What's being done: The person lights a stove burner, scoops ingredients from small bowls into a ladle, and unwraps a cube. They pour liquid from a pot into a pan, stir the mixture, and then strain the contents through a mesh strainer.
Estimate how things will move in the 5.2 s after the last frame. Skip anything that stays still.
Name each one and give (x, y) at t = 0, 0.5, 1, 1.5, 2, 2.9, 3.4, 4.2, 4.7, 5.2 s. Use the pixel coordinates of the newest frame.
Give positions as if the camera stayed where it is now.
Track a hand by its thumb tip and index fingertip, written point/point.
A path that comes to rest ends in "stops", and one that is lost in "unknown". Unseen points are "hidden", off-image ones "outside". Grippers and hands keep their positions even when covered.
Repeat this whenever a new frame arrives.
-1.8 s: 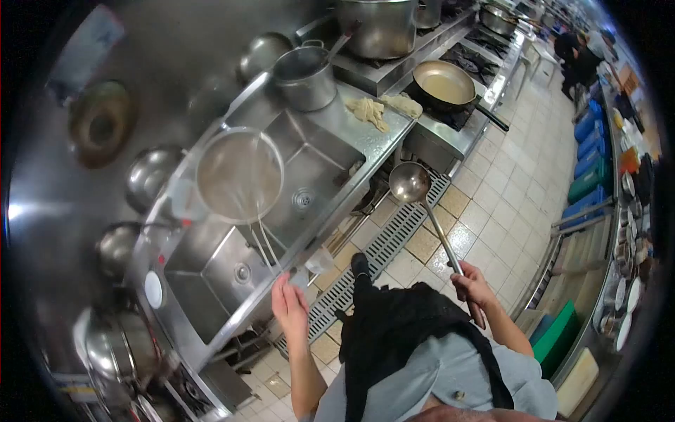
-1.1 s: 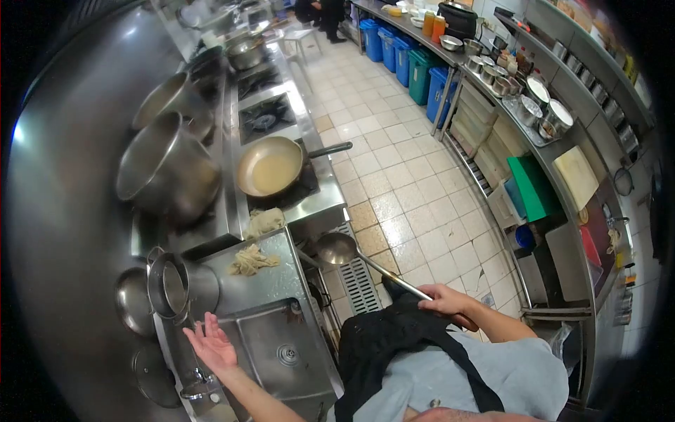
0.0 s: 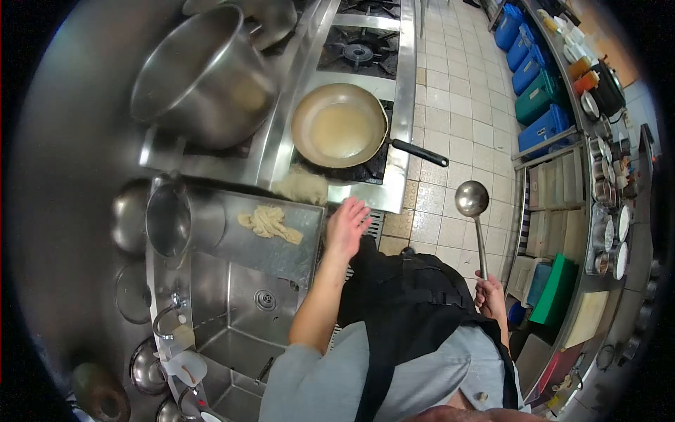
long steel ladle: (477, 219) (519, 174) (522, 114) (500, 68) (458, 28) (359, 14) (359, 17) (389, 25) stops
frying pan with black handle: (340, 127) (338, 128) (343, 96) (358, 44) stops
left hand: (347, 200)/(354, 199) (407, 145)/(407, 150) (416, 134)/(407, 132) (412, 77)/(405, 76) (414, 59)/(406, 60) (417, 63)/(394, 68) (417, 71)/(389, 78) (440, 15)/outside (493, 59)/(482, 52) (486, 62)/(477, 55)
right hand: (480, 281)/(477, 274) (524, 228)/(520, 223) (541, 162)/(536, 156) (525, 111)/(520, 109) (494, 61)/(488, 57) (397, 25)/(386, 15) (396, 27)/(387, 16) (480, 11)/(478, 9) (581, 45)/(580, 40) (634, 113)/(640, 110)

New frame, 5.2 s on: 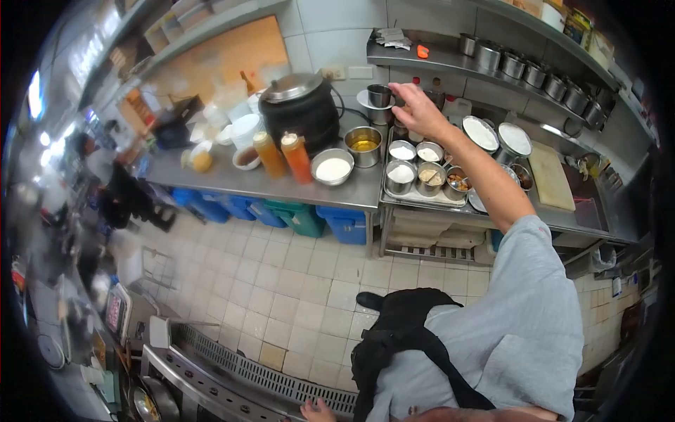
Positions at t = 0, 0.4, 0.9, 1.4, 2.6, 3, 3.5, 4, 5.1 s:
orange long-nosed lighter: (423, 51) (423, 51) (421, 51) (445, 49) outside outside outside outside outside
left hand: (320, 396)/(307, 397) (337, 366)/(327, 367) (325, 271)/(313, 270) (336, 214)/(325, 210) outside outside outside stops
right hand: (396, 109)/(391, 85) (420, 71)/(424, 48) (427, 68)/(423, 47) (444, 53)/(445, 42) (306, 417)/outside outside outside outside outside

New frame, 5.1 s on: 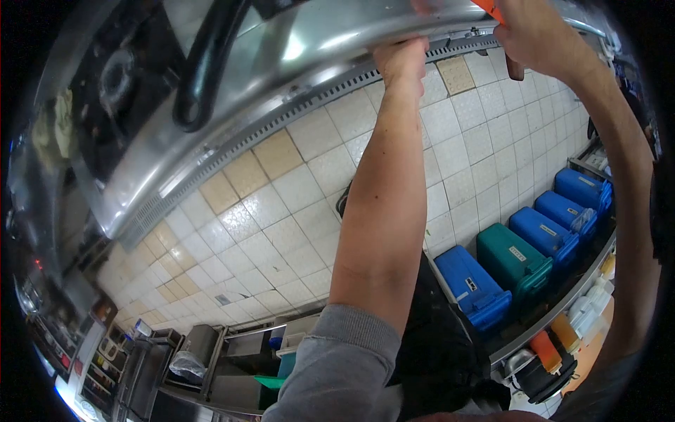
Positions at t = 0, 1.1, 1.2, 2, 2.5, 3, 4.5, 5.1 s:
orange long-nosed lighter: (488, 7) (487, 3) (487, 1) (483, 7) (492, 18) (563, 172) (518, 285) outside
left hand: (425, 46)/(416, 42) (426, 48)/(417, 45) (426, 46)/(417, 44) (429, 49)/(416, 44) (432, 45)/(422, 48) (425, 39)/(421, 44) (487, 34)/(491, 66) (611, 134)/(603, 139)
right hand: (519, 33)/outside (523, 48)/outside (520, 37)/outside (507, 27)/outside (509, 34)/(497, 10) (568, 208)/(571, 162) (505, 301)/(516, 276) outside

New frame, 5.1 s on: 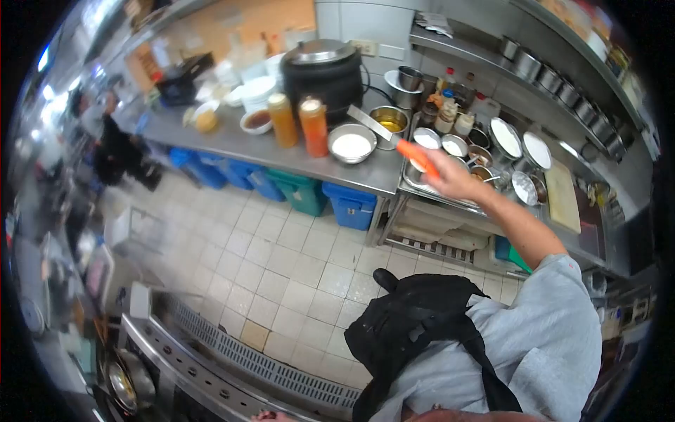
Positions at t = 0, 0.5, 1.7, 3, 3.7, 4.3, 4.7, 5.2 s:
long steel ladle: (246, 418) (154, 344) (219, 77) (303, 81) (401, 116) (414, 122) (419, 121) (421, 118)
orange long-nosed lighter: (411, 153) (460, 38) (430, 19) hidden hidden hidden hidden hidden
left hand: (251, 415)/(257, 414) (261, 354)/(265, 360) (302, 197)/(284, 201) (352, 191)/(347, 198) (361, 173)/(352, 174) (369, 173)/(361, 165) (372, 167)/(364, 158) (372, 162)/(364, 152)
right hand: (425, 177)/(416, 146) (463, 53)/(465, 38) (502, 5)/(502, 0) (469, 17)/(467, 14) (475, 156)/(476, 155) (474, 162)/(470, 164) (471, 165)/(466, 167) (483, 164)/(476, 165)

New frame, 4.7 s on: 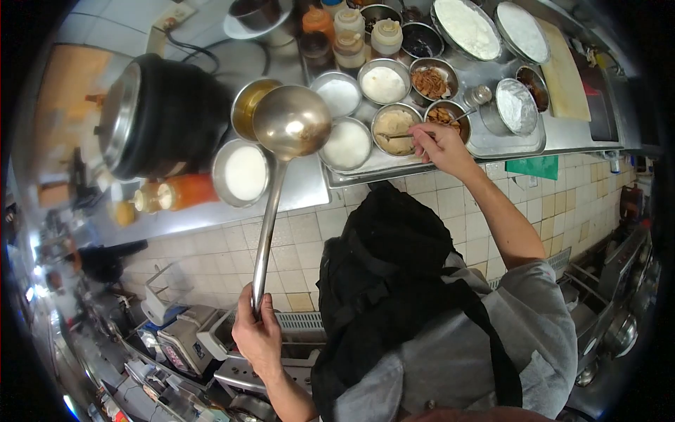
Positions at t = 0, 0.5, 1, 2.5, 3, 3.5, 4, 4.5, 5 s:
long steel ladle: (280, 177) (278, 177) (279, 182) (258, 214) (265, 212) (267, 208) (271, 209) stops
small metal spoon: (399, 136) (406, 129) (398, 136) (342, 150) (346, 127) (334, 101) (329, 101) (316, 107) (328, 98)
left hand: (265, 299)/(251, 289) (260, 299)/(245, 285) (260, 301)/(244, 287) (255, 317)/(236, 299) (255, 315)/(237, 296) (259, 310)/(243, 293) (265, 317)/(247, 298) (267, 310)/(250, 292) (270, 319)/(251, 301)
right hand: (417, 136)/(409, 136) (438, 127)/(427, 126) (421, 132)/(413, 133) (361, 139)/(356, 140) (387, 105)/(376, 106) (364, 101)/(355, 96) (342, 93)/(339, 91) (353, 89)/(345, 91) (338, 88)/(337, 86)

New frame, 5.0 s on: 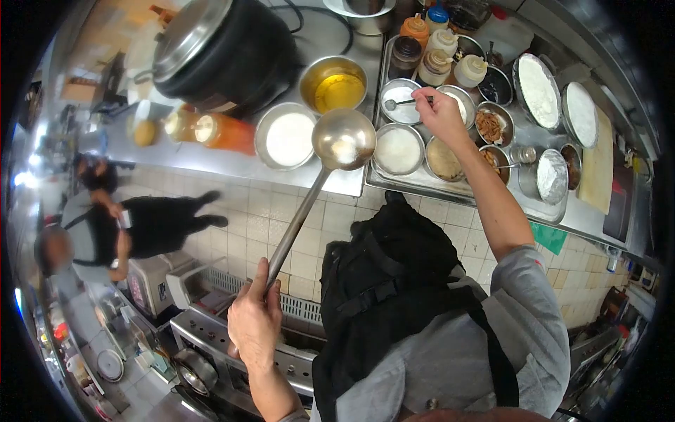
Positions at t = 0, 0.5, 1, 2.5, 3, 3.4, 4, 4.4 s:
long steel ladle: (319, 184) (325, 184) (323, 198) (283, 237) (265, 249) (250, 326) outside outside
small metal spoon: (403, 102) (408, 113) (414, 121) (414, 121) hidden hidden hidden hidden
squeeze bottle of dark sauce: (433, 69) (433, 69) (433, 69) (464, 66) (351, 196) (302, 259) (317, 344) (295, 406)
left hand: (276, 289)/(263, 264) (281, 284)/(268, 260) (283, 303)/(270, 281) (280, 334)/(262, 320) (285, 338)/(280, 339) (314, 372)/(321, 367) outside outside
right hand: (416, 98)/(413, 95) (444, 105)/(434, 106) (441, 136)/(434, 110) (458, 70)/(487, 39) (354, 223)/(328, 137) (297, 283)/(264, 251) (321, 373)/(295, 344) outside/(284, 404)

